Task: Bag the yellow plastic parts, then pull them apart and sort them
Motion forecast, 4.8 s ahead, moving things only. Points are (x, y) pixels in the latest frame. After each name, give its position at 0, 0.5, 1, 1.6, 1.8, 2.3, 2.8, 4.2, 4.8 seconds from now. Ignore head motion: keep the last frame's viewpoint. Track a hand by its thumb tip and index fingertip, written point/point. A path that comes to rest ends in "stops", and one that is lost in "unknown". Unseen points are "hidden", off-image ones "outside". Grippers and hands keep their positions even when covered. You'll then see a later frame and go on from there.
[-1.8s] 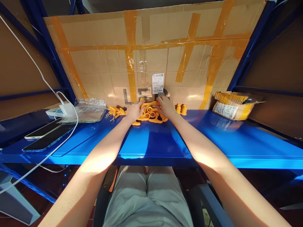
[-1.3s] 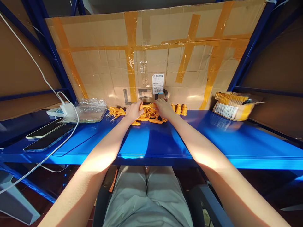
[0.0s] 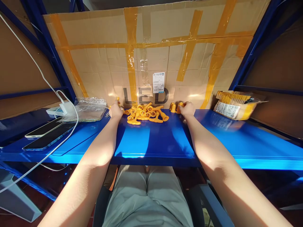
yellow plastic T-handle: (164, 116) (164, 116) (164, 116) (162, 114) (162, 114) (158, 103) (145, 103) (142, 105) (142, 106)
yellow plastic socket: hidden hidden hidden hidden hidden (164, 104) (153, 105) stops
left hand: (120, 108)/(120, 103) (122, 113)/(119, 107) (121, 110)/(119, 109) (120, 116)/(118, 110) (123, 112)/(120, 108) (131, 106)/(133, 103) (141, 107)/(144, 101) stops
right hand: (179, 106)/(181, 105) (178, 112)/(180, 107) (169, 104)/(168, 101) (157, 114)/(156, 108) (159, 114)/(159, 109) (161, 107)/(161, 106) (153, 105)/(151, 105) (155, 104)/(151, 102) (154, 108)/(151, 105)

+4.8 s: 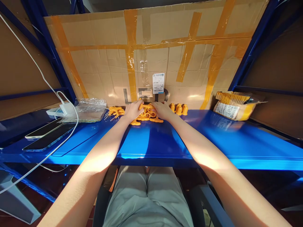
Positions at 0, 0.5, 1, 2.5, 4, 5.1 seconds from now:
yellow plastic T-handle: (142, 107) (142, 107) (143, 107) (118, 109) (117, 110) hidden
yellow plastic socket: (153, 106) (153, 106) (154, 106) (176, 102) (180, 110) (181, 113)
left hand: (142, 108)/(144, 104) (142, 108)/(144, 104) (143, 109)/(143, 106) (124, 112)/(122, 108) unknown
right hand: (154, 109)/(151, 105) (153, 108)/(151, 105) (157, 106)/(153, 103) (175, 102)/(177, 102) (176, 110)/(179, 104) (147, 104)/(145, 103)

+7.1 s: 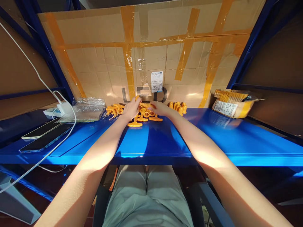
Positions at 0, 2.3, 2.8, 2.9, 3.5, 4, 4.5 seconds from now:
yellow plastic T-handle: (138, 100) (117, 107) (117, 106) (117, 105) (118, 106) (116, 108) hidden
yellow plastic socket: (150, 106) (174, 109) stops
yellow plastic T-handle: hidden hidden hidden hidden hidden (156, 111) (160, 104)
yellow plastic socket: hidden hidden hidden hidden hidden (160, 110) (163, 104)
yellow T-handle with socket: (155, 119) (155, 119) (155, 119) (155, 119) (156, 117) (158, 117) (162, 118)
left hand: (137, 105)/(141, 101) (120, 113)/(120, 107) (123, 112)/(122, 108) (123, 113)/(120, 108) (123, 113)/(123, 108) (125, 110)/(125, 106) (131, 106)/(133, 98)
right hand: (148, 108)/(148, 108) (174, 113)/(175, 105) (163, 108)/(163, 104) (156, 109)/(157, 106) (153, 115)/(152, 112) (153, 113)/(158, 113) (160, 105)/(158, 101)

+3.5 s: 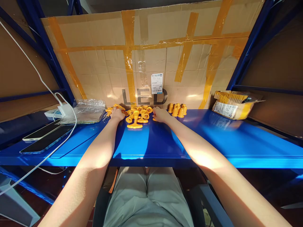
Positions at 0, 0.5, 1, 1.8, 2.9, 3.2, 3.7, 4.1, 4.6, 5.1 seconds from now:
yellow plastic T-handle: hidden (156, 112) (160, 105) (139, 104) (139, 108) (139, 108) (140, 108) (122, 102) (117, 108) (117, 108)
yellow plastic socket: hidden (160, 112) (163, 105) (148, 104) (150, 110) (151, 108) (151, 109) (171, 106) (174, 112) (174, 112)
left hand: (123, 114)/(123, 110) (125, 112)/(125, 108) (131, 108)/(133, 100) (139, 107)/(139, 99) (139, 111)/(140, 105) (140, 111)/(140, 106) (140, 110)/(140, 106) (126, 106)/(128, 104) (122, 114)/(121, 106) (123, 111)/(122, 107)
right hand: (154, 116)/(153, 114) (153, 115)/(158, 114) (160, 106)/(158, 102) (149, 106)/(145, 103) (150, 109)/(150, 107) (151, 109)/(150, 105) (154, 107)/(151, 104) (169, 106)/(172, 103) (172, 111)/(176, 105) (163, 107)/(164, 103)

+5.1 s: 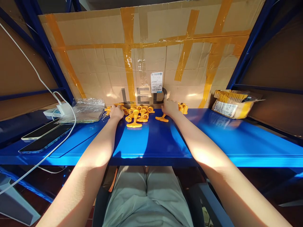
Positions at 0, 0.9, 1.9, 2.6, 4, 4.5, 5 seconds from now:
yellow plastic T-handle: hidden hidden (138, 112) (145, 101) (139, 107) (136, 106) (119, 100)
yellow plastic socket: hidden hidden (147, 113) (160, 98) (152, 106) (155, 105) (172, 106)
left hand: (122, 110)/(121, 106) (125, 112)/(125, 108) (132, 108)/(133, 107) (144, 107)/(143, 98) (139, 108)/(140, 104) (136, 108)/(136, 103) (123, 106)/(123, 100)
right hand: (163, 106)/(164, 102) (149, 118)/(144, 114) (150, 118)/(144, 116) (153, 99)/(156, 97) (151, 108)/(149, 105) (155, 106)/(154, 103) (172, 109)/(172, 106)

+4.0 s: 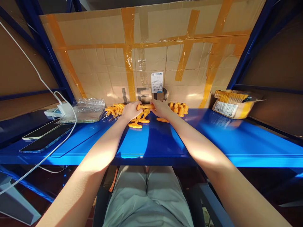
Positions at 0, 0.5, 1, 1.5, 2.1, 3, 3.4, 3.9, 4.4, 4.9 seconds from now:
yellow plastic T-handle: (140, 107) (137, 106) (120, 99) (116, 106) (116, 106) (116, 106) hidden hidden hidden hidden
yellow plastic socket: (152, 106) (156, 105) (172, 106) (174, 112) (175, 112) (175, 113) (175, 113) hidden hidden hidden
yellow T-handle with socket: (155, 111) (155, 111) (155, 111) (155, 111) (155, 111) (153, 110) (152, 109) (150, 106) (147, 108) (146, 107)
left hand: (140, 108)/(141, 104) (136, 108)/(137, 103) (123, 106)/(123, 100) (124, 113)/(119, 108) (123, 112)/(120, 107) (123, 112)/(120, 106) (123, 110)/(119, 106) (144, 107)/(145, 104) (148, 111)/(146, 105) (140, 110)/(142, 104)
right hand: (151, 108)/(150, 105) (156, 106)/(154, 103) (172, 109)/(173, 106) (172, 113)/(170, 110) (156, 111)/(156, 107) (151, 118)/(146, 118) (153, 113)/(149, 114) (156, 104)/(154, 105) (153, 105)/(150, 105) (151, 107)/(149, 106)

